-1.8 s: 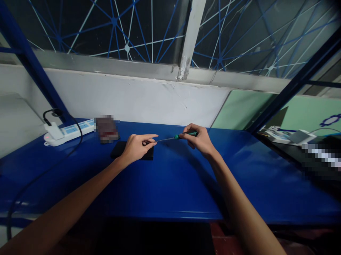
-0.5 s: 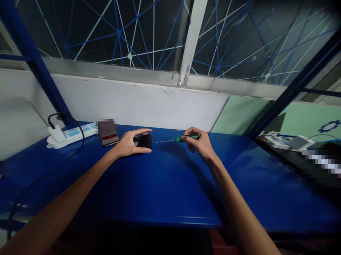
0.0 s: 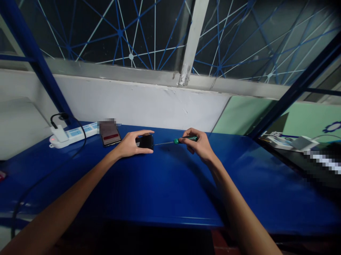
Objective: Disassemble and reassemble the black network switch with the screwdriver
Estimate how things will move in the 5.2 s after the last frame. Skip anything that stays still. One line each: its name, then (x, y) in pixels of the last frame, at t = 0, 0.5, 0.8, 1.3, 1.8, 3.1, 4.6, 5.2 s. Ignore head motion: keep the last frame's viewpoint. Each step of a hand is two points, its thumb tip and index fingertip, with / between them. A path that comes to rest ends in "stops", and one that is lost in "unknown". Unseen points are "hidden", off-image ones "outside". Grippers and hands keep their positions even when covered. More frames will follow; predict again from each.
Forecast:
black network switch: (140, 144) (139, 146) (134, 151) (134, 152) (135, 151) (139, 148) (137, 148) (136, 148)
green and black screwdriver: (177, 141) (176, 144) (175, 149) stops
left hand: (153, 151)/(155, 133) (153, 154)/(155, 135) (153, 160)/(156, 141) (154, 160)/(157, 143) (155, 160)/(158, 143) (157, 157)/(161, 141) stops
right hand: (179, 139)/(185, 139) (179, 142)/(183, 139) (177, 145)/(182, 148) (177, 150)/(181, 147) (178, 147)/(184, 150) (181, 145)/(186, 150) (178, 146)/(187, 156) (179, 147)/(186, 154)

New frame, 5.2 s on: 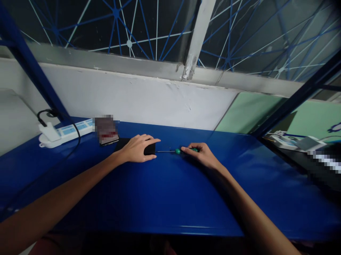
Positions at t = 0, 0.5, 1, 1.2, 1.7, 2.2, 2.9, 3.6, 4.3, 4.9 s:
green and black screwdriver: (178, 152) (179, 151) (178, 151) (177, 151) (177, 151) (177, 151) (177, 150) (177, 152) (194, 136) (196, 141)
left hand: (156, 156)/(161, 141) (156, 156)/(162, 141) (156, 155)/(161, 141) (156, 156)/(161, 141) (155, 156)/(161, 141) (155, 156)/(160, 139) (155, 155)/(159, 138) (156, 156)/(159, 138) (146, 150)/(151, 133) (151, 143)/(151, 132)
right hand: (182, 147)/(189, 155) (182, 148)/(187, 153) (182, 148)/(188, 153) (184, 145)/(186, 151) (182, 148)/(185, 151) (181, 150)/(184, 150) (183, 147)/(187, 151) (180, 151)/(185, 151) (198, 136)/(203, 138) (198, 135)/(203, 140)

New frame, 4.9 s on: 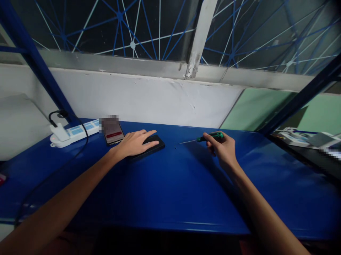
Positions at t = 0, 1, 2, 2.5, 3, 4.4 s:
black network switch: (144, 147) (147, 149) (151, 155) stops
green and black screwdriver: (201, 139) (199, 140) (200, 139) (193, 142) (192, 144) (191, 144)
left hand: (156, 142)/(156, 131) (142, 141)/(155, 133) (155, 169)/(159, 149) (173, 159)/(170, 151) (169, 153)/(168, 153) (170, 153)/(168, 153)
right hand: (203, 133)/(209, 138) (202, 134)/(207, 138) (204, 133)/(209, 138) (198, 136)/(200, 140) (196, 138)/(199, 140) (195, 138)/(199, 141)

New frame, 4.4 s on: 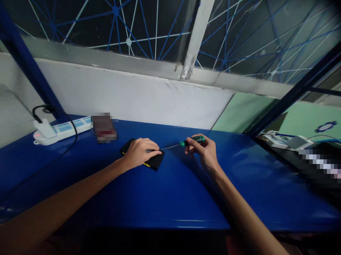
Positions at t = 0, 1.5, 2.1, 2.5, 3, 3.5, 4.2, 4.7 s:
black network switch: (143, 154) (146, 144) (146, 145) (142, 147) (136, 148) stops
green and black screwdriver: (183, 144) (193, 138) (190, 137) (186, 139) (179, 145) stops
left hand: (162, 152)/(161, 152) (158, 158)/(162, 129) (159, 158)/(162, 130) (160, 158)/(162, 133) (156, 161)/(159, 138) stops
right hand: (187, 138)/(191, 141) (198, 133)/(202, 134) (195, 134)/(199, 135) (190, 138)/(195, 138) (183, 141)/(186, 149) (185, 141)/(188, 150) (182, 147)/(187, 146) (183, 144)/(188, 147)

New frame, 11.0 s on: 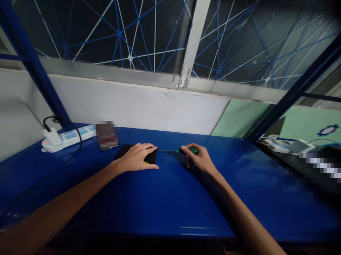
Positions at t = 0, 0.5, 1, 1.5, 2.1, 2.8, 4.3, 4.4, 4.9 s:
green and black screwdriver: (177, 151) (178, 151) (185, 147) (188, 150) (183, 151) (180, 153) (191, 145) (192, 145) (184, 151)
left hand: (159, 168)/(159, 147) (159, 168)/(159, 148) (159, 168)/(159, 148) (159, 168)/(161, 153) (161, 157)/(161, 152) (159, 155)/(160, 156) (157, 168)/(162, 148) (157, 165)/(162, 147) (159, 158)/(161, 140)
right hand: (182, 146)/(184, 152) (181, 148)/(186, 152) (188, 144)/(191, 149) (190, 146)/(194, 151) (186, 145)/(191, 151) (183, 147)/(188, 152) (195, 141)/(199, 145) (196, 141)/(200, 144) (187, 146)/(191, 150)

